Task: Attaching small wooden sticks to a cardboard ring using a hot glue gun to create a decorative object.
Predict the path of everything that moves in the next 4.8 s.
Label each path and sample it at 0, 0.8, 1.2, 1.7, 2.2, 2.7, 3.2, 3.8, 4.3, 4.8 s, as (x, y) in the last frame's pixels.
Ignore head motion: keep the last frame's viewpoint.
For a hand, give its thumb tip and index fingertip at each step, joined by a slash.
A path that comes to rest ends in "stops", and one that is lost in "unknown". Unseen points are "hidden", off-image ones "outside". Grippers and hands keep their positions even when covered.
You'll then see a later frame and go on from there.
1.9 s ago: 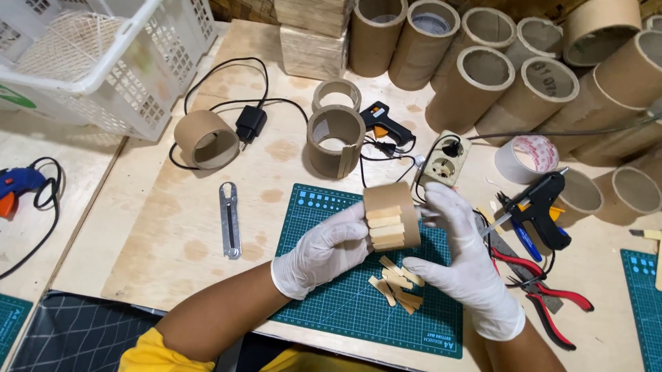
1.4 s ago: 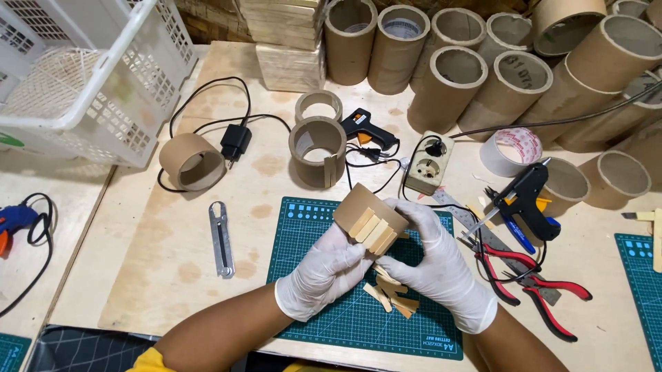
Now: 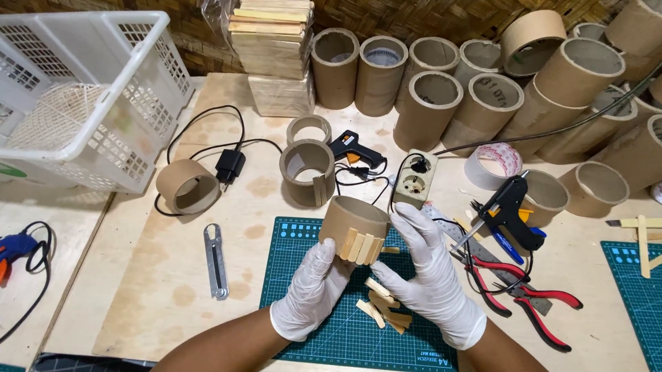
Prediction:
cardboard ring with glued wooden sticks: (354, 230) (354, 236) (362, 236) (362, 234) (319, 212) (324, 222) (324, 222) (346, 226) (353, 224) (348, 214)
left hand: (328, 241)/(350, 213) (331, 236)/(356, 218) (352, 252)/(363, 226) (348, 247)/(359, 230) (328, 240)/(314, 194) (330, 267)/(316, 208) (333, 268)/(322, 209) (346, 242)/(347, 213) (351, 237)/(353, 212) (375, 249)/(349, 199)
right hand: (373, 266)/(393, 217) (369, 269)/(372, 229) (376, 261)/(371, 236) (370, 266)/(369, 245) (392, 249)/(374, 226) (378, 263)/(356, 245) (376, 262)/(357, 243) (394, 246)/(382, 237) (401, 237)/(391, 228) (441, 314)/(427, 296)

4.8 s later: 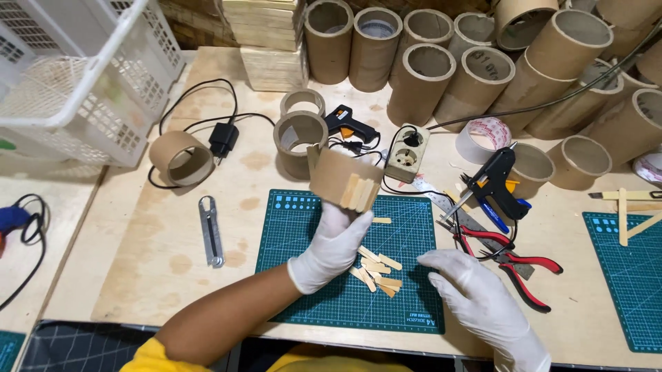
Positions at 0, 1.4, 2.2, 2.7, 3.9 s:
cardboard ring with glued wooden sticks: (346, 180) (354, 174) (491, 220) (573, 217) hidden
left hand: (372, 212)/(347, 165) (388, 209)/(350, 171) (501, 257)/(498, 208) (575, 251)/(574, 225) (347, 206)/(363, 198)
right hand: (432, 276)/(419, 261) (441, 297)/(416, 275) (443, 277)/(434, 251) (545, 277)/(546, 248) (397, 264)/(389, 254)

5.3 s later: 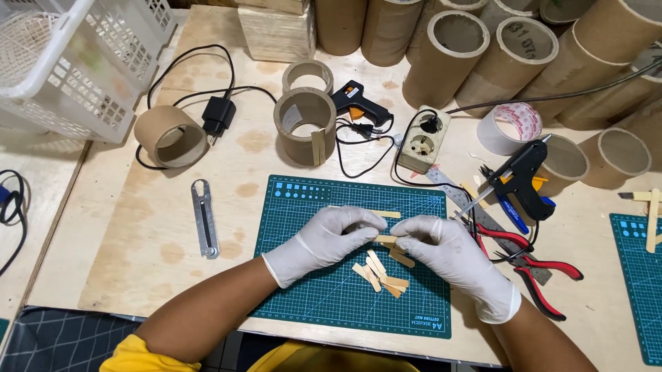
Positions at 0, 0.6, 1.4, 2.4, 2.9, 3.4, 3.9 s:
short wooden stick piece: (386, 239) (387, 235) (402, 232) (399, 227) stops
short wooden stick piece: (396, 282) (396, 282) (396, 282) (396, 282) (396, 282) (408, 273) (408, 236)
left hand: (379, 238)/(383, 224) (387, 245)/(388, 221) (362, 212)/(371, 208) (370, 238)/(382, 237) (355, 217)/(377, 227) (348, 232)/(377, 238) (344, 224)/(372, 230)
right hand: (398, 244)/(389, 235) (398, 241)/(394, 230) (416, 239)/(411, 232) (402, 260)/(396, 260) (418, 254)/(406, 248) (407, 276)/(415, 274) (422, 241)/(406, 235)

